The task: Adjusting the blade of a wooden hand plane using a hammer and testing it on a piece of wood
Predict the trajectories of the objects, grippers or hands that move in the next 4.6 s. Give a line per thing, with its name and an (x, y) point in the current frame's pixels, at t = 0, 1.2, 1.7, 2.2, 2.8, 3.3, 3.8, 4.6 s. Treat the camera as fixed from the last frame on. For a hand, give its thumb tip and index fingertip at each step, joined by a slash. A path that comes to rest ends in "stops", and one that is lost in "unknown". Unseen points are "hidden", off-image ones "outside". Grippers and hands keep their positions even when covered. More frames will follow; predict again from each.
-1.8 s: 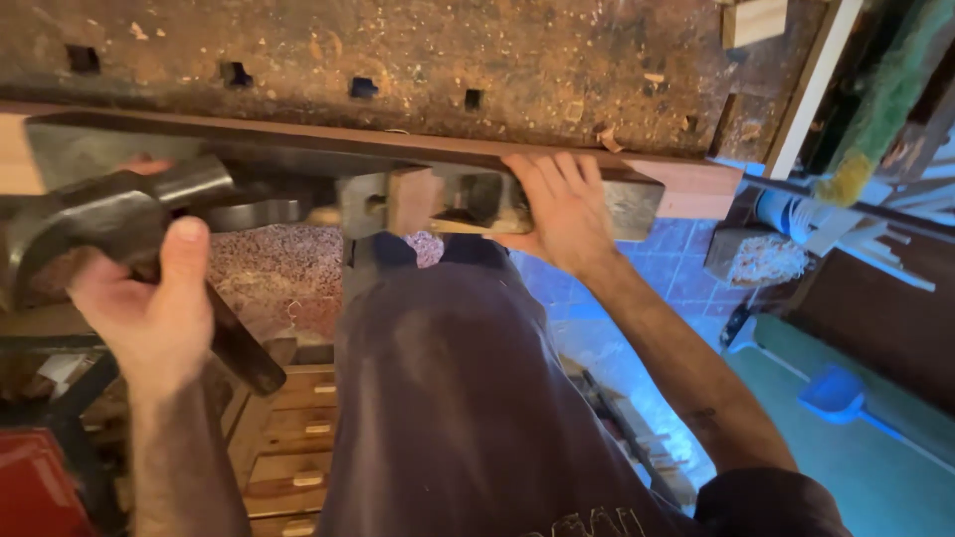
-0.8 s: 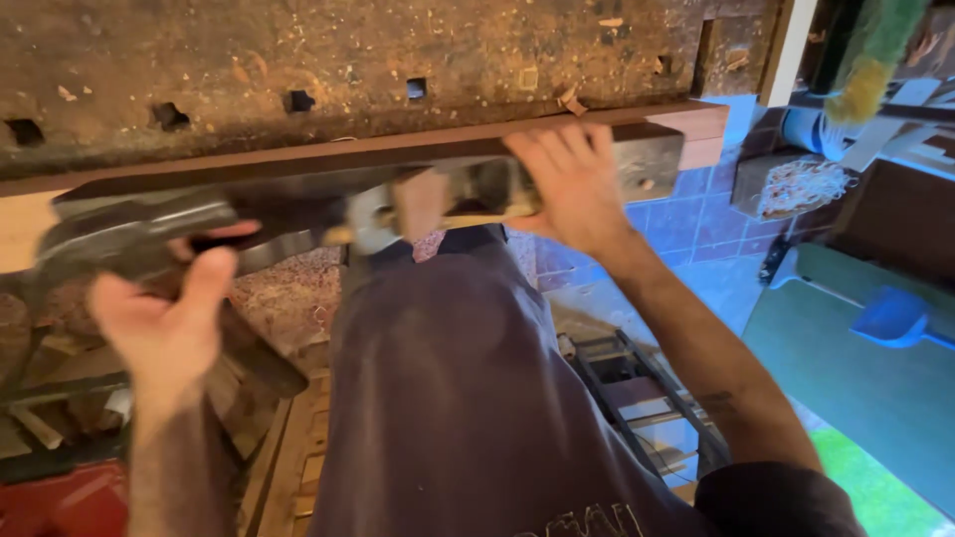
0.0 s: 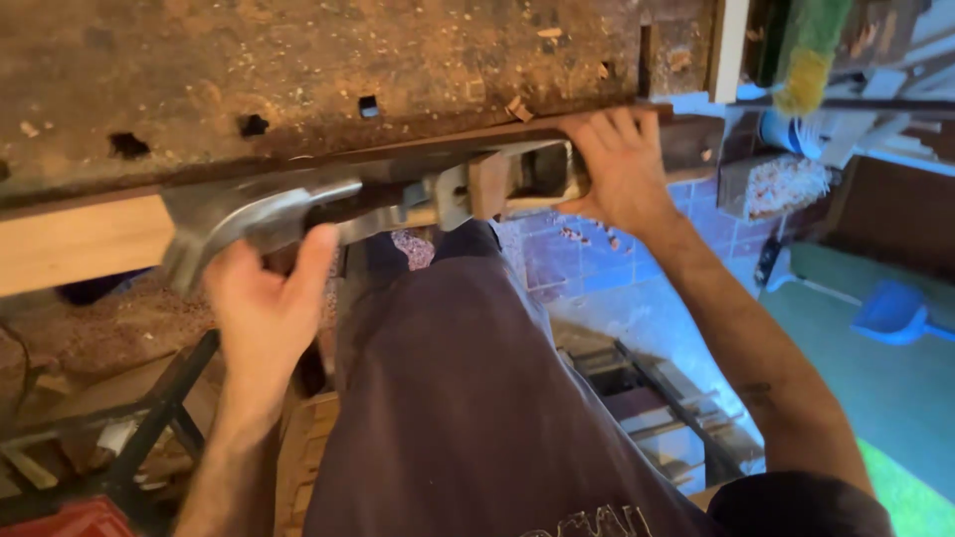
claw hammer: (284, 268) (326, 346) (324, 338) (338, 357) (43, 152) (87, 76) stops
long dark wooden hand plane: (448, 186) (355, 236) (351, 236) (365, 237) (347, 241) (361, 241) (336, 217) (553, 198)
left hand: (321, 226)/(302, 235) (346, 300)/(316, 329) (327, 295)/(310, 323) (357, 320)/(340, 355) (99, 105)/(73, 49) (166, 119)/(148, 72) (196, 298)/(229, 233) (460, 250)/(512, 195)
right hand: (553, 214)/(564, 126) (475, 251)/(470, 188) (471, 255)/(467, 188) (476, 256)/(470, 191) (462, 252)/(471, 169) (543, 234)/(631, 203) (521, 179)/(612, 184) (732, 182)/(771, 190)

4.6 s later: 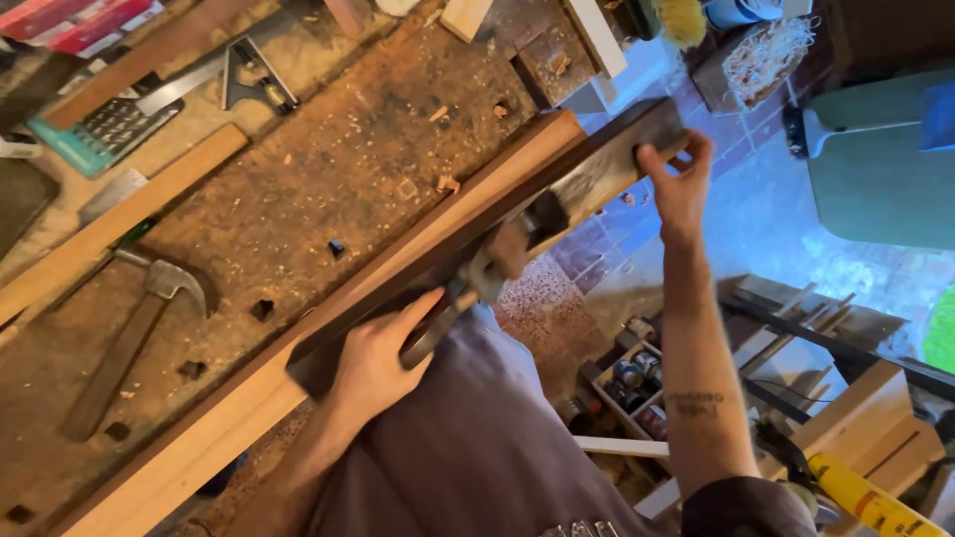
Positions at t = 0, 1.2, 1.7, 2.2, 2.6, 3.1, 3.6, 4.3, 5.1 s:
long dark wooden hand plane: (489, 257) (312, 430) (304, 417) (300, 394) (296, 390) (320, 375) (324, 371) (339, 410) (264, 436)
pale yellow wax block: (466, 15) hidden hidden hidden hidden hidden hidden (490, 312) (411, 317)
left hand: (427, 349)/(440, 290) (198, 423)/(224, 454) (213, 432)/(243, 460) (231, 416)/(244, 430) (227, 380)/(212, 378) (300, 399)/(269, 358) (311, 388)/(278, 348) (323, 428)/(309, 369) (272, 433)/(269, 370)
right hand: (645, 148)/(685, 133) (446, 228)/(498, 233) (410, 196)/(410, 210) (394, 164)/(437, 203) (406, 165)/(441, 200) (463, 100)/(481, 78) unknown

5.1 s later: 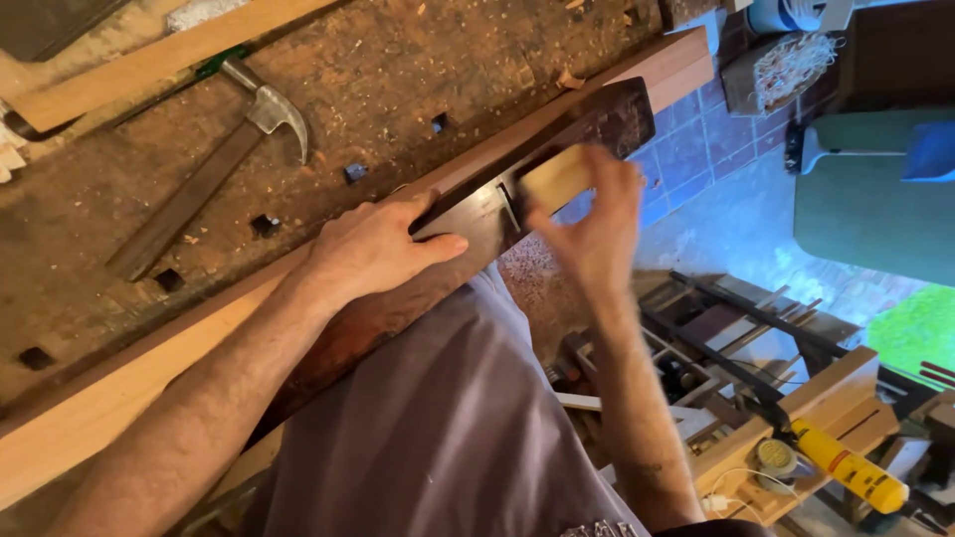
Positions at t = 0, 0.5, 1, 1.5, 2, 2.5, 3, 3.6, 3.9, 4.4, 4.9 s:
long dark wooden hand plane: (433, 251) (434, 251) (427, 247) (432, 260) (425, 265) (427, 260) (431, 268) (438, 250) (427, 243) (416, 245) (426, 274)
pale yellow wax block: (555, 179) (566, 188) (511, 247) (590, 198) (502, 232) (577, 170) (501, 263) (669, 64) outside outside outside
left hand: (466, 235)/(430, 193) (464, 236)/(429, 190) (459, 233)/(428, 195) (462, 239)/(427, 200) (458, 240)/(430, 212) (448, 212)/(427, 213) (456, 219)/(428, 219) (474, 249)/(415, 209) (464, 239)/(421, 183) (475, 219)/(417, 185) (360, 244)/(320, 261)
right hand: (521, 210)/(575, 148) (531, 223)/(582, 160) (499, 270)/(544, 206) (550, 226)/(604, 180) (486, 254)/(533, 185) (535, 209)/(583, 148) (489, 280)/(536, 219) (645, 90)/(692, 37) outside (561, 48)/outside (546, 233)/(483, 168)

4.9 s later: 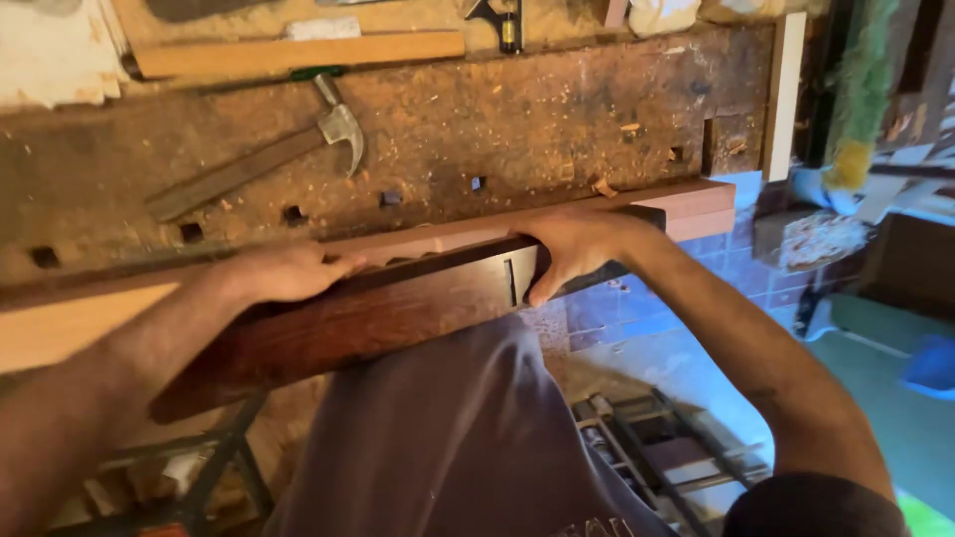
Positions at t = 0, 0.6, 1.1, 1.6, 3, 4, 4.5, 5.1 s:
claw hammer: (261, 158) (261, 158) (261, 158) (261, 158) (261, 158) (233, 136) (378, 395) (378, 380)
long dark wooden hand plane: (418, 306) (415, 330) (424, 283) (453, 274) (428, 286) (422, 298) (441, 307) (446, 305)
left hand: (371, 258)/(331, 259) (314, 309)/(305, 294) (334, 310)/(338, 291) (369, 318)/(365, 311) (344, 322)/(325, 322) (243, 169)/(232, 180) (382, 393)/(397, 404) (388, 385)/(404, 394)
right hand: (537, 311)/(504, 234) (540, 336)/(520, 267) (557, 260)/(554, 244) (558, 294)/(623, 258) (549, 301)/(561, 228) (452, 336)/(460, 266) (468, 327)/(469, 278) (469, 331)/(471, 283)

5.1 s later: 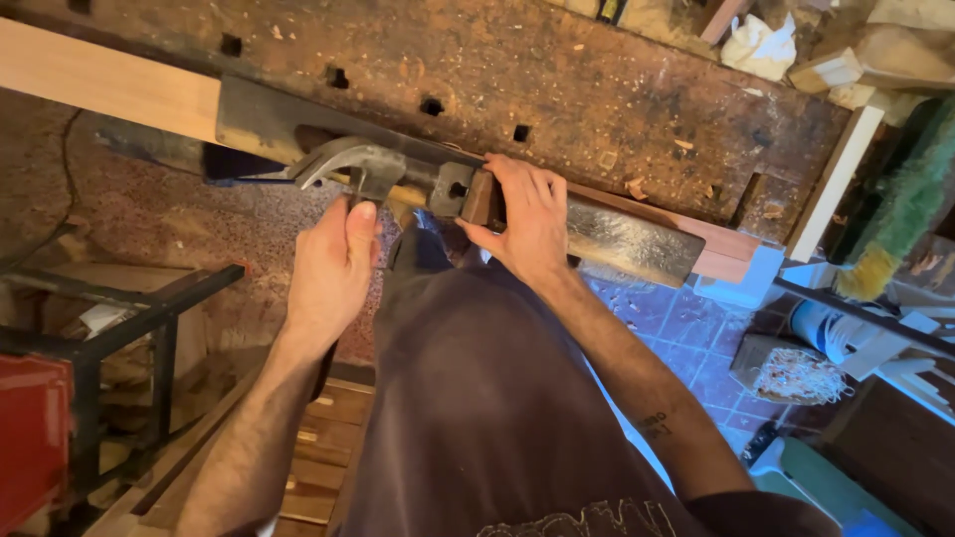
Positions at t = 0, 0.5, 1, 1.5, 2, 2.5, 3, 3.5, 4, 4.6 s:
claw hammer: (346, 254) (342, 270) (253, 14) (327, 4) stops
long dark wooden hand plane: (451, 182) (460, 192) (479, 183) (460, 159) (555, 99) (787, 209) (583, 146) (418, 124) (448, 157) (491, 133)
left hand: (363, 207)/(372, 238) (363, 224)/(371, 252) (369, 12)/outside (363, 35)/(380, 17) (411, 164)/(469, 119) (652, 226)/(734, 210) (469, 188)/(495, 149) (345, 76)/(304, 109) (315, 97)/(296, 119) (341, 113)/(339, 143)
right hand: (461, 225)/(486, 168) (465, 228)/(491, 172) (517, 245)/(566, 167) (577, 235)/(638, 178) (651, 203)/(683, 167) (859, 271)/(901, 231) (657, 248)/(696, 195) (528, 225)/(561, 147) (553, 226)/(557, 160) (592, 168)/(574, 135)

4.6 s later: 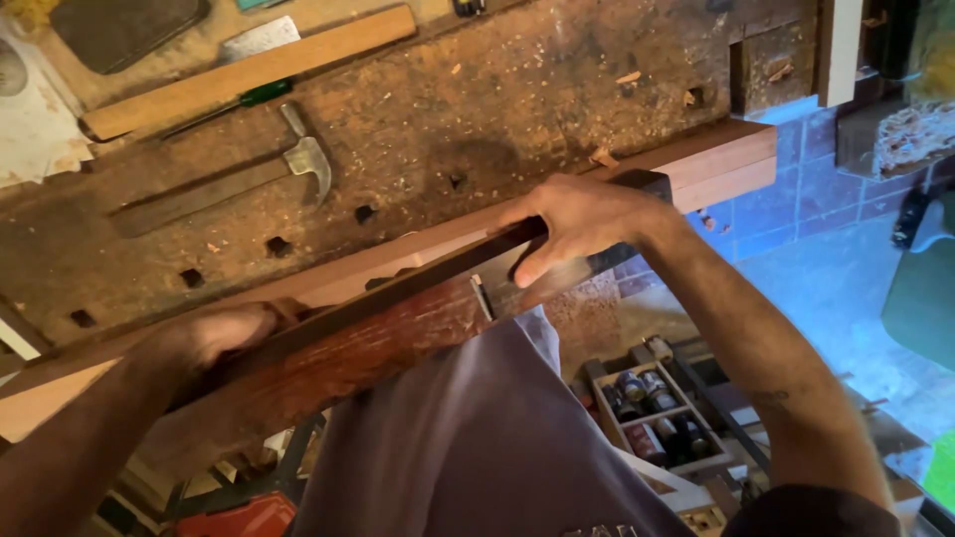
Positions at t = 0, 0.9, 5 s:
long dark wooden hand plane: (410, 325) (399, 295) (444, 308)
left hand: (297, 325)/(315, 336) (252, 276)/(242, 233) (487, 391)/(505, 399)
right hand: (521, 283)/(493, 229) outside (631, 264)/(637, 263)

